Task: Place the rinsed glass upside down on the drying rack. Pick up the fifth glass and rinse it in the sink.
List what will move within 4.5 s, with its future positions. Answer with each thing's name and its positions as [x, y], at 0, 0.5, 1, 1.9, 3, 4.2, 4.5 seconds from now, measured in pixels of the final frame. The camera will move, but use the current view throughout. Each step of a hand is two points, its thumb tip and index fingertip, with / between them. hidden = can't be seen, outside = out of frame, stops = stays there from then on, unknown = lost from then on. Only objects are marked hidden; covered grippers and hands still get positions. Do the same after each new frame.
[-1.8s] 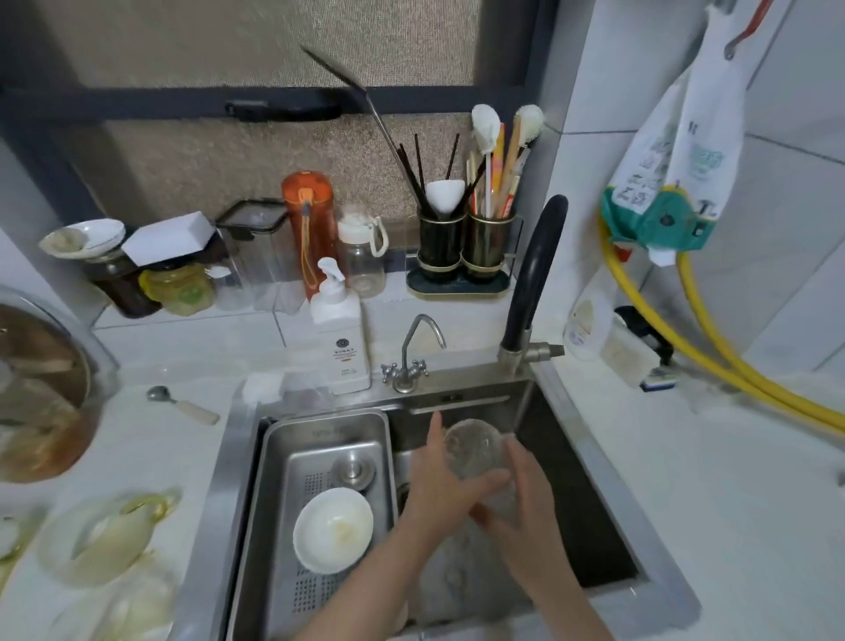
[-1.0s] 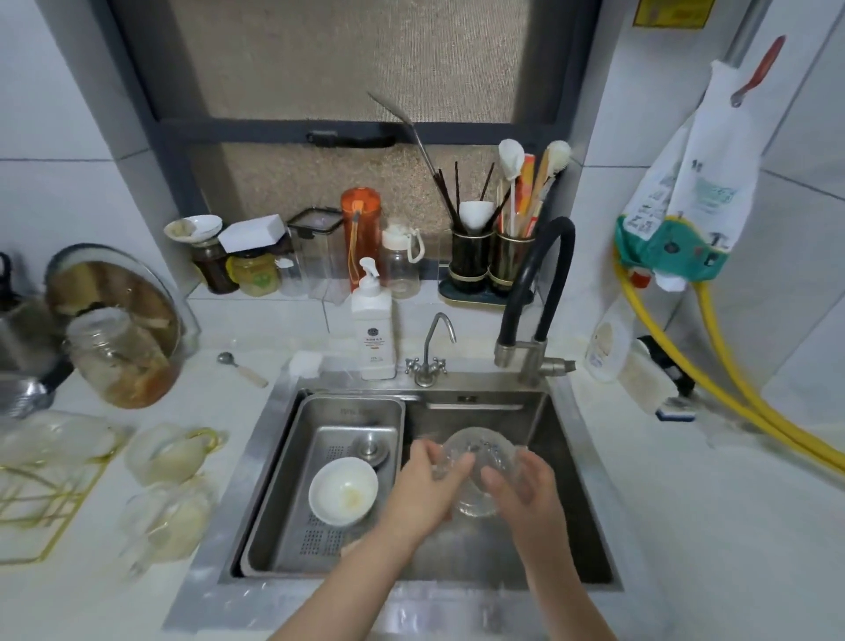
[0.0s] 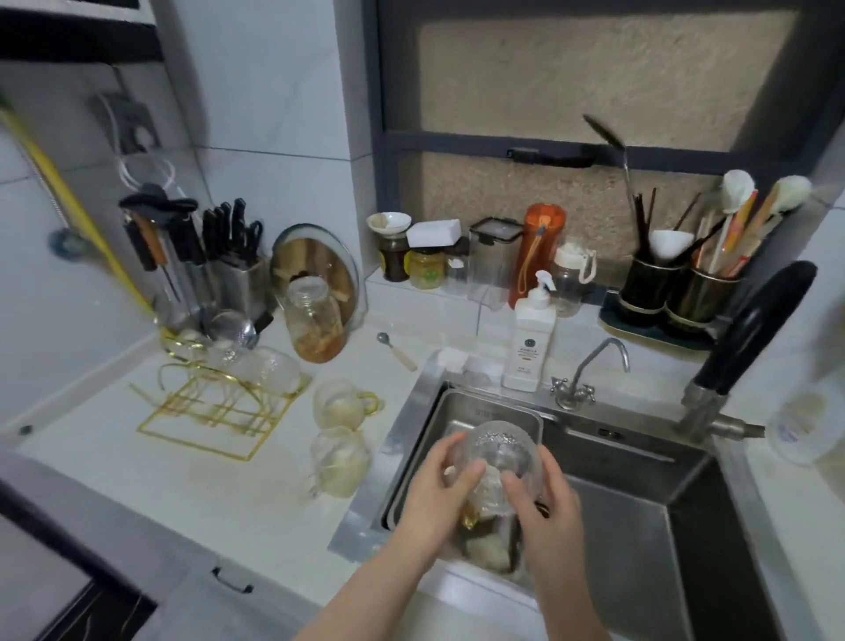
round textured glass mug with gold handle: [499, 465] [215, 434] [53, 431] [91, 402] [105, 400] [105, 400] hidden
faceted clear glass mug: [339, 461] [339, 461] [339, 461] [339, 461] [339, 461] [343, 452] [389, 454]
left hand: [485, 461]/[473, 432] [194, 437]/[189, 412] [12, 432]/[13, 414] [72, 391]/[76, 385] [116, 383]/[120, 360] [314, 449]/[324, 411] [353, 443]/[369, 411]
right hand: [498, 473]/[526, 440] [223, 458]/[226, 431] [46, 453]/[80, 422] [100, 397]/[126, 389] [175, 425]/[194, 416] [309, 461]/[344, 423] [351, 456]/[396, 426]

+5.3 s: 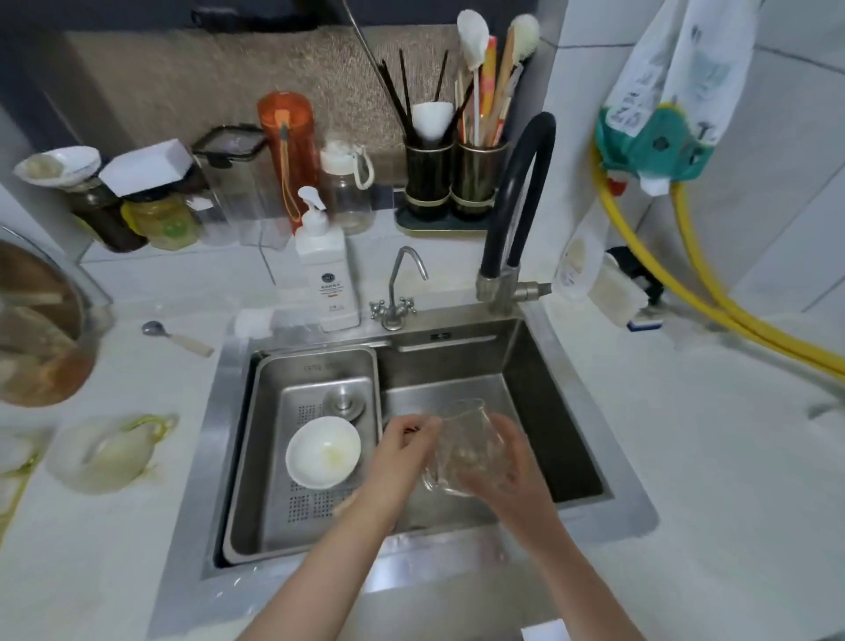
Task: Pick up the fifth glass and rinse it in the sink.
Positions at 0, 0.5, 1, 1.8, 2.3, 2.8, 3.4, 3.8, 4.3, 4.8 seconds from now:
faceted clear glass mug: [465, 447] [467, 398] [460, 400] [491, 365] [497, 338] [496, 323] [499, 310] [490, 318] [502, 338] [475, 331]
left hand: [441, 419]/[435, 422] [451, 401]/[434, 360] [438, 384]/[439, 373] [468, 382]/[464, 353] [464, 355]/[464, 357] [463, 342]/[465, 344] [467, 336]/[469, 338] [454, 346]/[460, 344] [472, 352]/[469, 350] [470, 351]/[454, 315]
right hand: [450, 472]/[475, 423] [462, 417]/[484, 383] [456, 402]/[483, 368] [474, 384]/[492, 353] [484, 376]/[493, 323] [536, 290]/[544, 289] [547, 289]/[539, 294] [536, 293]/[531, 301] [497, 381]/[489, 337] [477, 370]/[476, 327]

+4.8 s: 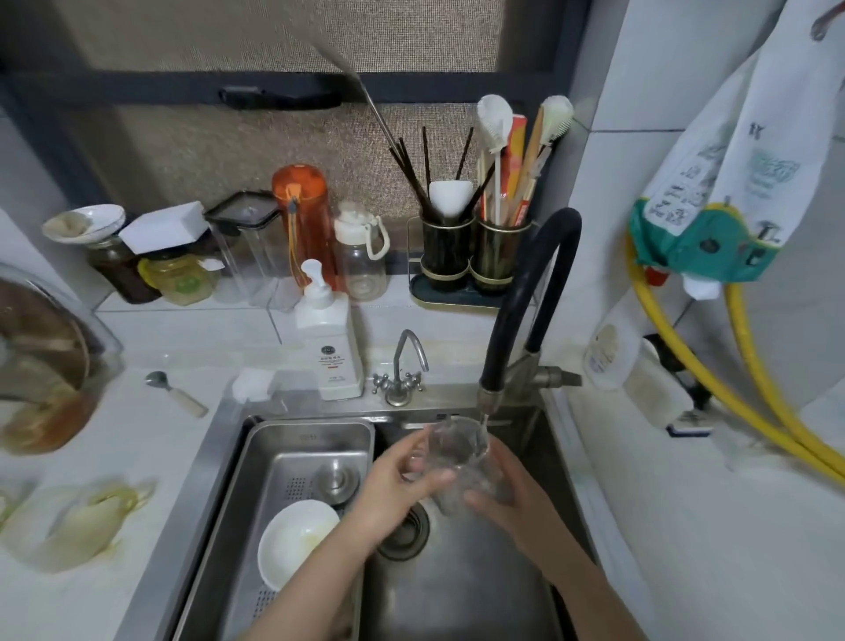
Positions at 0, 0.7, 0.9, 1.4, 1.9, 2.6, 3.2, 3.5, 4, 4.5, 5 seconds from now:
faceted clear glass mug: [461, 461] [473, 453] [485, 465] [462, 450] [471, 469] [441, 476] [495, 457] [473, 448] [478, 460] [463, 483] [467, 459]
left hand: [459, 474]/[445, 426] [452, 451]/[448, 419] [464, 478]/[457, 437] [445, 466]/[438, 430] [454, 472]/[447, 448] [433, 446]/[411, 421] [460, 440]/[471, 432] [441, 439]/[444, 428] [457, 466]/[453, 437] [438, 485]/[441, 455] [449, 462]/[445, 431]
right hand: [464, 499]/[470, 443] [482, 485]/[487, 431] [484, 491]/[496, 438] [465, 485]/[472, 434] [472, 494]/[476, 450] [464, 446]/[458, 481] [497, 480]/[506, 440] [472, 473]/[475, 430] [480, 485]/[488, 439] [463, 512]/[477, 467] [466, 480]/[481, 439]

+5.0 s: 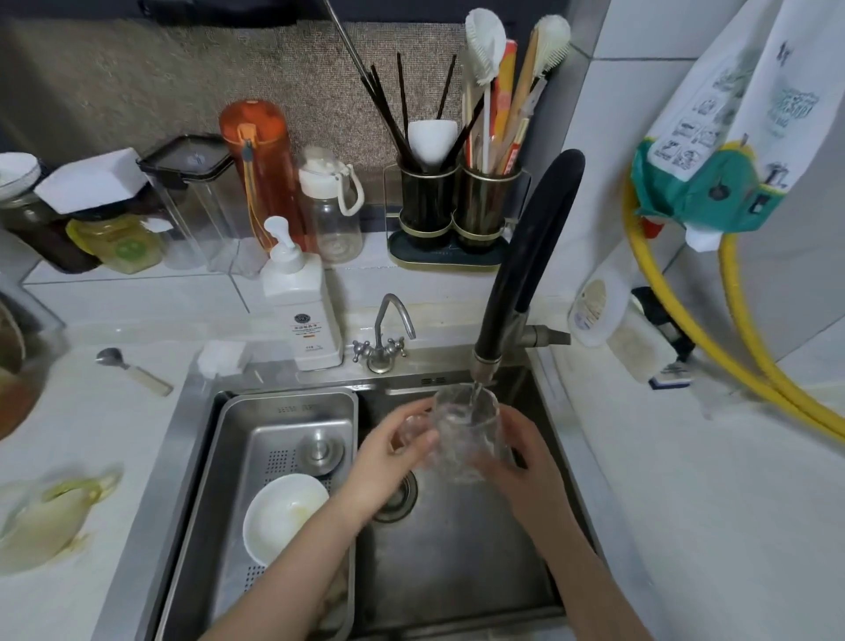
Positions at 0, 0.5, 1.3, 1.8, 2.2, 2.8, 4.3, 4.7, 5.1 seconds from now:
faceted clear glass mug: [465, 431] [452, 434] [465, 436] [457, 429] [464, 428] [482, 437] [463, 436] [446, 423] [460, 425]
left hand: [446, 436]/[440, 403] [429, 411]/[434, 402] [443, 397]/[461, 401] [437, 396]/[451, 406] [439, 401]/[447, 418] [481, 393]/[485, 417] [439, 408]/[455, 417] [404, 415]/[413, 422] [429, 416]/[433, 422]
right hand: [464, 453]/[478, 410] [461, 430]/[460, 405] [474, 415]/[471, 403] [456, 427]/[467, 395] [444, 438]/[456, 400] [468, 432]/[480, 405] [490, 394]/[450, 409] [454, 414]/[444, 395] [482, 391]/[467, 388]

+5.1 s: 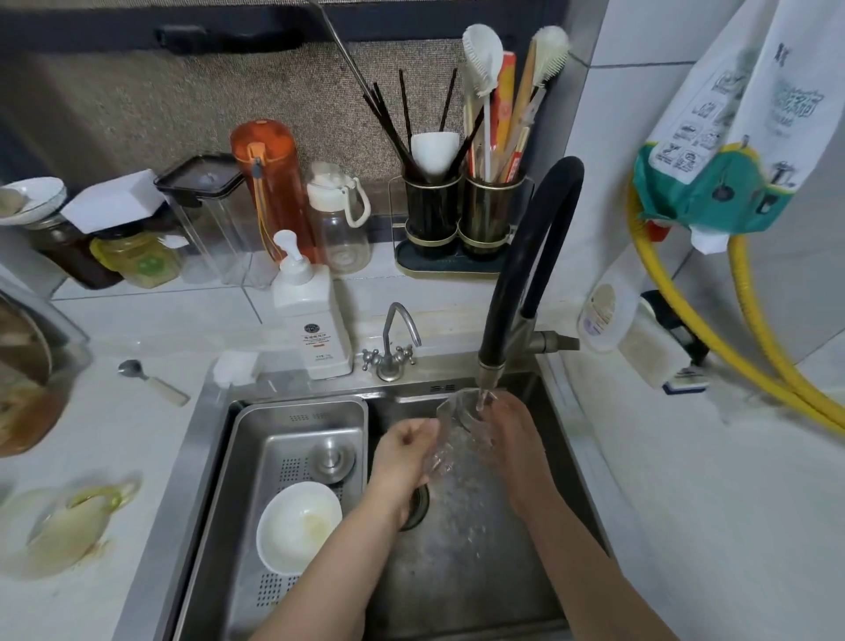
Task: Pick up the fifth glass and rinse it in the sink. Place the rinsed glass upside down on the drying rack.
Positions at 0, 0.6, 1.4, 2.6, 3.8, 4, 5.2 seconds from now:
faceted clear glass mug: [467, 430] [473, 430] [491, 416] [470, 472] [440, 516] [426, 534] outside
left hand: [436, 421]/[441, 427] [449, 434]/[439, 445] [461, 423]/[460, 432] [432, 491]/[420, 500] [431, 542]/[400, 479] [422, 568]/[383, 503] outside
right hand: [489, 396]/[474, 392] [452, 425]/[471, 403] [538, 381]/[549, 353] [470, 480]/[475, 453] [446, 545]/[479, 487] [435, 560]/[454, 529] outside

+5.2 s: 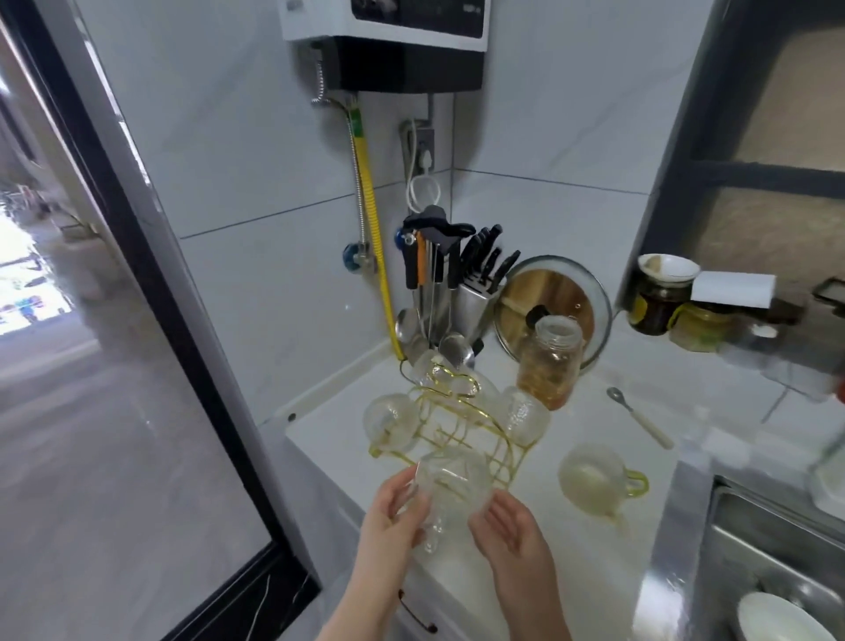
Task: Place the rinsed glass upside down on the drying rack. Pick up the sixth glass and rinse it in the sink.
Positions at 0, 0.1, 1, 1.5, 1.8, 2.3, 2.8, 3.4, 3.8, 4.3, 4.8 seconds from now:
faceted clear glass mug: [454, 484] [437, 469] [429, 435] [427, 435] [421, 434] [421, 434] [421, 434] [421, 434] [421, 434] hidden hidden
round textured glass mug with gold handle: [593, 478] [593, 478] [593, 478] [593, 478] [593, 478] [593, 478] [593, 478] [589, 478] [660, 516] outside outside
left hand: [430, 493]/[423, 469] [416, 472]/[409, 458] [405, 429]/[408, 404] [397, 444]/[403, 416] [404, 453]/[408, 429] [459, 495]/[461, 491] [571, 480]/[557, 446] [606, 495]/[571, 453] [659, 539]/[650, 470] outside outside
right hand: [465, 520]/[482, 496] [447, 500]/[465, 477] [435, 450]/[448, 438] [430, 453]/[444, 439] [421, 466]/[433, 454] [502, 517]/[515, 508] [638, 494]/[648, 486] [636, 480]/[633, 474] [713, 546]/[715, 538] outside outside

